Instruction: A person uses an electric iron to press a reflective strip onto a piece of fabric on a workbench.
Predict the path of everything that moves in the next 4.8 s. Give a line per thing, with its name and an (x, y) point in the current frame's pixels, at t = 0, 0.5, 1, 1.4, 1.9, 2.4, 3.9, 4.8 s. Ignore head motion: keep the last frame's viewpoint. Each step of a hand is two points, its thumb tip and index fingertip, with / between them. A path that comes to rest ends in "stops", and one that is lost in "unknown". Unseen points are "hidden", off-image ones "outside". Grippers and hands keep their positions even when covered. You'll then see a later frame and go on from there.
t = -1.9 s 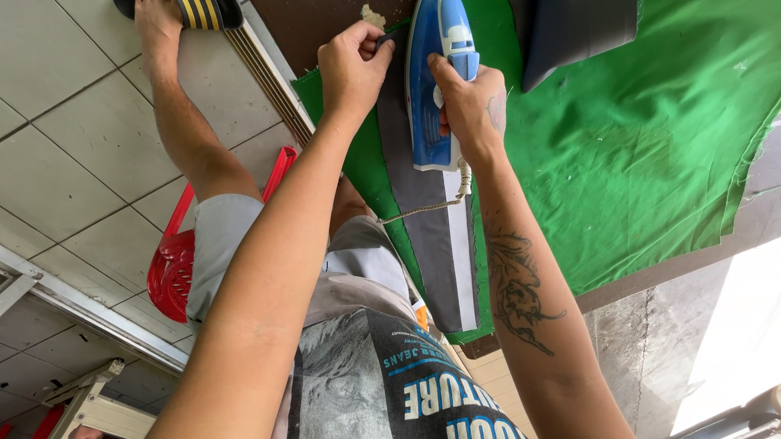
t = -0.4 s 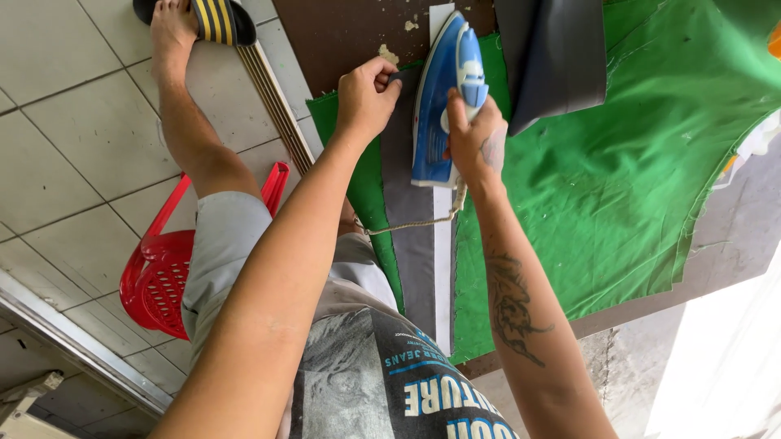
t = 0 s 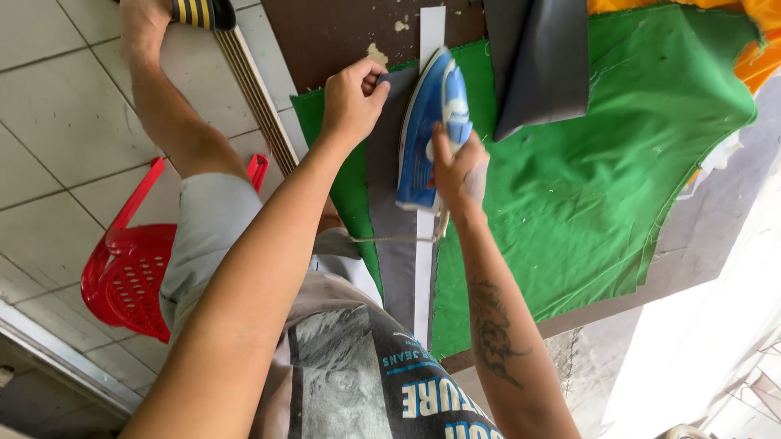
blue and white electric iron: (434, 132) (436, 108) (435, 214) (450, 280) (437, 245) (438, 199) (431, 173) (449, 148)
grey fabric piece with reflective strip: (403, 229) (400, 221) (396, 220) (407, 217) (406, 209) (396, 214) (395, 206) (410, 231)
left hand: (385, 82)/(387, 80) (389, 77)/(389, 82) (417, 96)/(413, 80) (420, 111)/(420, 95) (427, 108)/(432, 92) (416, 95)/(408, 82) (388, 95)/(379, 110) (411, 98)/(393, 90)
right hand: (439, 124)/(442, 151) (441, 94)/(444, 123) (437, 214)/(441, 233) (443, 290)/(448, 306) (434, 257)/(446, 272) (434, 205)/(442, 219) (426, 183)/(430, 197) (443, 149)/(443, 170)

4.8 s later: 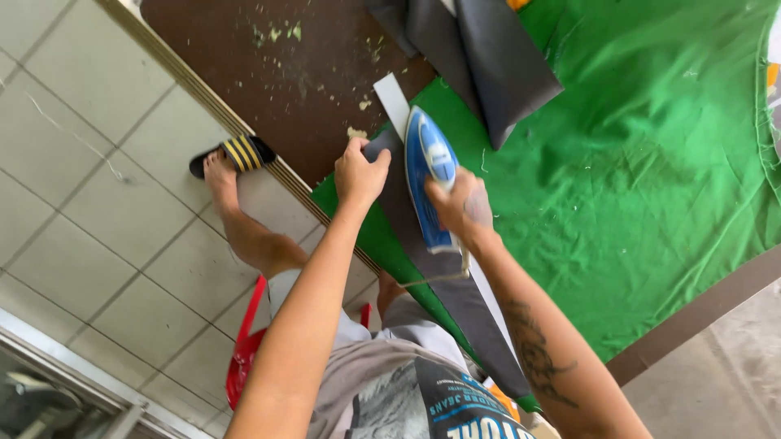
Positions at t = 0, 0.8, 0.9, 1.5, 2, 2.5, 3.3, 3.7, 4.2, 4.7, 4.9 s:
blue and white electric iron: (432, 177) (513, 338) (523, 359) (584, 413) outside outside (553, 427) (575, 431) outside (565, 413) (573, 417)
grey fabric piece with reflective strip: (442, 262) (442, 266) (448, 272) (446, 268) (489, 308) (476, 303) (472, 299) (482, 303) (483, 299) (475, 298) (466, 289)
left hand: (388, 152)/(374, 152) (402, 148)/(370, 130) (415, 153)/(386, 131) (417, 179)/(403, 171) (505, 267)/(515, 260) (487, 307)/(496, 298) (481, 313)/(493, 297) (494, 314)/(495, 299) (490, 318)/(494, 300) (482, 310)/(484, 288) (474, 301)/(476, 280)
right hand: (425, 181)/(437, 197) (509, 336)/(501, 353) (523, 359)/(511, 371) (590, 415)/(576, 420) outside outside (560, 422)/(539, 433) (583, 428)/(567, 434) outside (566, 411)/(557, 425) (574, 415)/(565, 429)

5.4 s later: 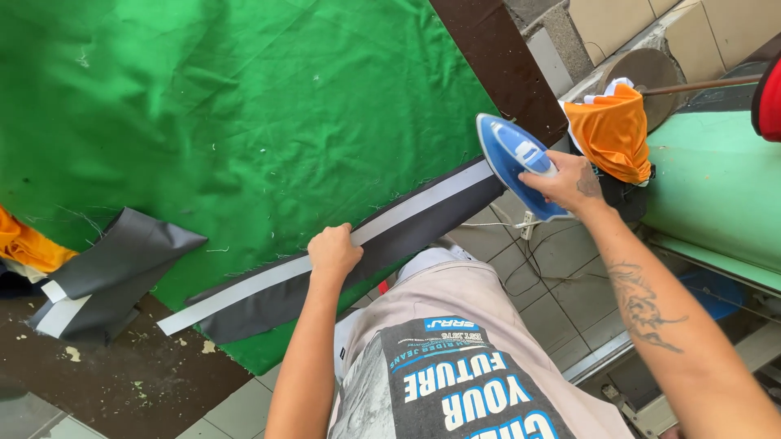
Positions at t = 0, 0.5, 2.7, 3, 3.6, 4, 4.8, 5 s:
blue and white electric iron: (522, 166) (504, 176) (500, 190) (494, 195) (421, 210) (390, 230) (326, 262) (302, 277)
grey fabric piece with reflective strip: (354, 254) (342, 259) hidden (376, 245) (318, 280) (318, 292) (279, 337) (268, 368)
right hand: (524, 178)/(542, 184) (498, 183)/(519, 187) (502, 192)/(508, 196) (500, 205)/(502, 200) (428, 230)/(434, 220) (401, 248)/(406, 236) (330, 271)/(334, 258) (310, 283)/(316, 273)

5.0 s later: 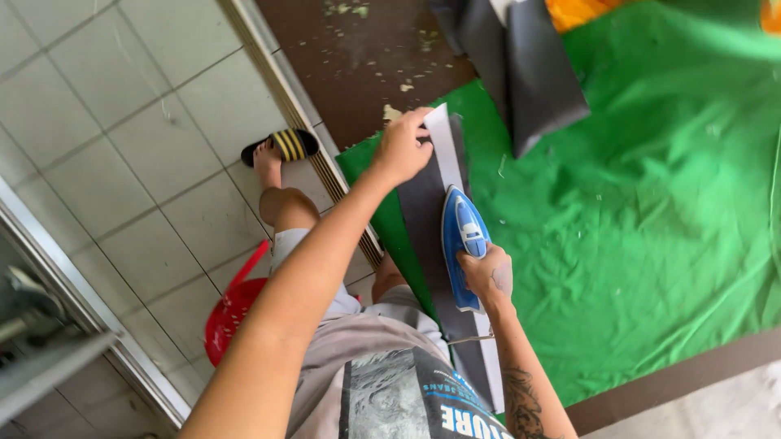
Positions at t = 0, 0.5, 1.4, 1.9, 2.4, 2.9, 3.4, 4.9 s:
blue and white electric iron: (465, 248) (463, 212) (442, 160) (436, 140) (444, 174) (451, 202) (445, 129) (442, 112)
grey fabric piece with reflective strip: (436, 244) (415, 239) (415, 239) (415, 239) (415, 239) (415, 239) (433, 238) (428, 233)
left hand: (424, 144)/(431, 116) (398, 192)/(395, 164) (382, 195)/(389, 165) (375, 200)/(386, 187) (376, 193)/(386, 184) (405, 161)/(392, 145) (401, 165)/(397, 164) (403, 160)/(400, 161)
right hand: (462, 257)/(466, 261) (462, 213)/(466, 221) (439, 151)/(446, 159) (441, 140)/(445, 151) (447, 179)/(447, 190) (452, 207)/(450, 217) (446, 131)/(446, 140) (443, 96)/(449, 105)

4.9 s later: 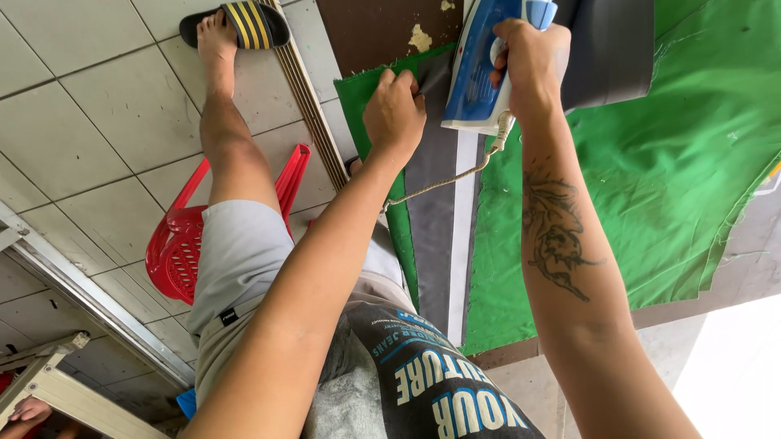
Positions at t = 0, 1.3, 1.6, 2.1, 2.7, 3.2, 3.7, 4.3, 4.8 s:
blue and white electric iron: (494, 55) (513, 65) (498, 86) (475, 172) (462, 259) (458, 313) (448, 356) (464, 366) (474, 370)
grey fabric piece with reflective strip: (442, 201) (434, 203) (428, 202) (435, 224) (449, 216) (476, 251) (482, 268) (488, 288) (486, 284)
left hand: (416, 96)/(413, 96) (425, 107)/(424, 101) (419, 102)/(418, 90) (431, 110)/(427, 97) (443, 129)/(426, 119) (464, 127)/(451, 111) (485, 135)/(467, 121) (482, 145)/(480, 139) (468, 164)/(461, 151)
right hand: (500, 32)/(507, 49) (516, 45)/(526, 68) (496, 73)/(505, 99) (470, 178)/(477, 181) (454, 273)/(451, 281) (448, 321)/(441, 329) (442, 358)/(433, 366) (468, 364)/(457, 373) (464, 378)/(460, 379)

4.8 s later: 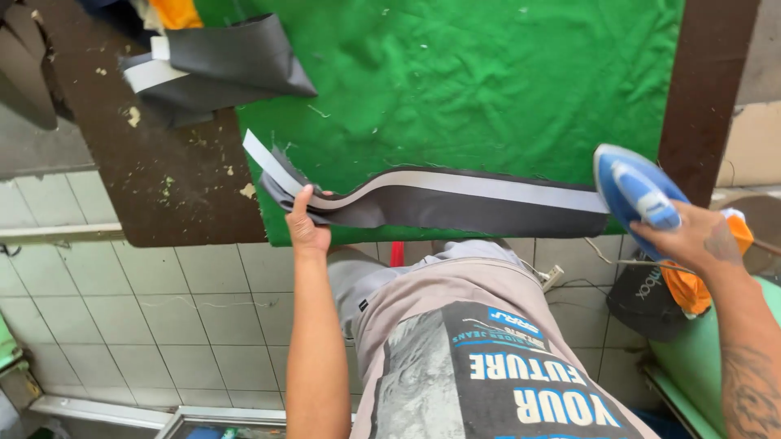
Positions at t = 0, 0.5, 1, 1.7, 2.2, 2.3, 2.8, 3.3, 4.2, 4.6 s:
blue and white electric iron: (642, 201) (570, 211) (488, 194) (347, 174) (262, 165) (250, 170) (298, 215) (348, 194) (469, 170) (502, 169)
grey fabric piece with reflective strip: (421, 199) (411, 205) (372, 207) (340, 229) stops
left hand: (310, 188)/(308, 186) (298, 206)/(284, 195) (271, 200)/(264, 206) (289, 210)/(268, 207) (272, 252)/(266, 244) (246, 253)/(240, 244) (248, 230)/(233, 212) (368, 207)/(354, 198) (473, 185)/(474, 177) (504, 174)/(504, 177)
right hand: (633, 224)/(649, 224) (573, 235)/(585, 234) (482, 217)/(492, 206) (347, 182)/(359, 175) (261, 169)/(270, 166) (252, 176)/(261, 171) (315, 231)/(317, 221) (354, 143)/(354, 157) (522, 125)/(497, 145) (561, 113)/(522, 140)

